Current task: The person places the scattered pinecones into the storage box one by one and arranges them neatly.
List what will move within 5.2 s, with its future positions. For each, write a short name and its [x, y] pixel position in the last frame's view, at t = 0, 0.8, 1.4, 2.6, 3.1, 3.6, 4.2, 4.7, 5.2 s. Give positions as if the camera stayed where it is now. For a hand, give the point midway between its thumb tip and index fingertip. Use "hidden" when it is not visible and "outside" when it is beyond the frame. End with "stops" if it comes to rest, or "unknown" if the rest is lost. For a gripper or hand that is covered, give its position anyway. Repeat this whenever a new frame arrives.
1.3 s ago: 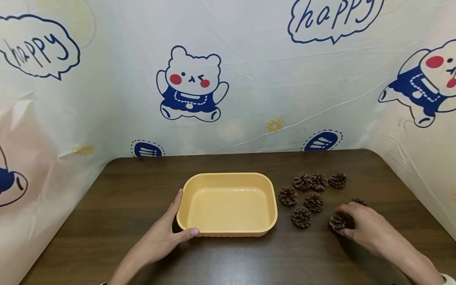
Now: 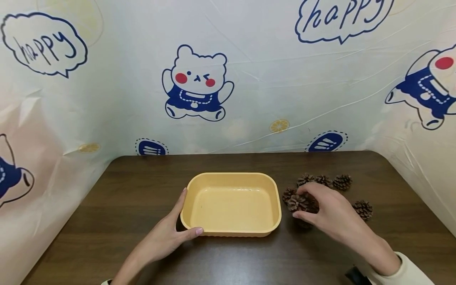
brown pinecone: [299, 203] [255, 187] [224, 182] [205, 193] stops
right hand: [288, 205] [245, 190] [216, 182] [196, 193] [195, 194] [195, 194] [195, 193] [194, 192] [195, 188]

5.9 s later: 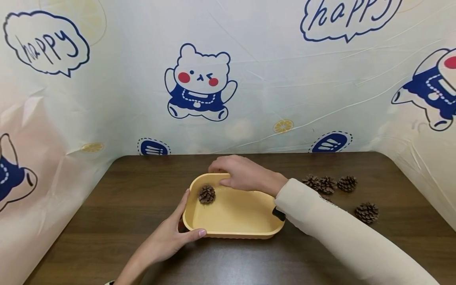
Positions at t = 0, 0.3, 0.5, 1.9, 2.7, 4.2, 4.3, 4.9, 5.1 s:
right hand: [206, 179] [214, 175] [223, 174] [282, 195] [294, 209] [298, 221] [298, 221] [298, 220] [297, 216]

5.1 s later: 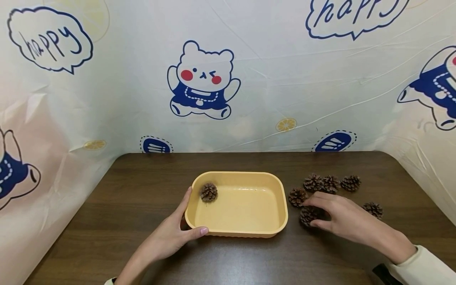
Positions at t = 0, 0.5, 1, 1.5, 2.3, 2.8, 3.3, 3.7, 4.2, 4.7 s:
dark brown pinecone: [310, 216] [304, 207] [299, 201] [289, 199] [267, 192] [250, 189] [242, 187] [238, 190] [233, 193] [229, 193]
right hand: [300, 215] [294, 206] [288, 201] [278, 197] [257, 190] [241, 190] [232, 187] [228, 190] [224, 192] [219, 193]

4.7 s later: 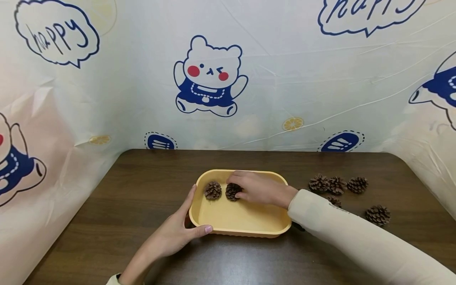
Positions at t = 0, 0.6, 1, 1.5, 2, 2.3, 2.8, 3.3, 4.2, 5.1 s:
right hand: [224, 191] [221, 190] [222, 190] [231, 183] [243, 179] [254, 177] [278, 172] [310, 170] [358, 200] [371, 211]

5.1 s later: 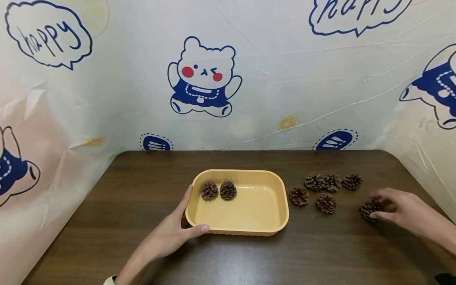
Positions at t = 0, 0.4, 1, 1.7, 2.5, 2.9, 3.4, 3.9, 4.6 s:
dark brown pinecone: [370, 211] [370, 210] [367, 206] [357, 199] [337, 190] [325, 185] [310, 182] [293, 180] [272, 179]
right hand: [364, 207] [365, 209] [363, 205] [348, 197] [328, 189] [316, 185] [302, 182] [286, 180] [269, 178]

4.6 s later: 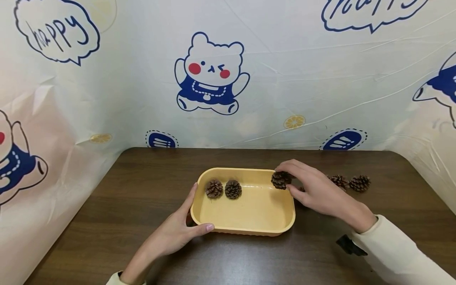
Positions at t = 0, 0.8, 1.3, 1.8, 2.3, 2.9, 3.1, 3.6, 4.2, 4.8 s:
dark brown pinecone: [281, 180] [262, 185] [256, 187] [253, 187] stops
right hand: [276, 178] [255, 182] [249, 185] [244, 186] stops

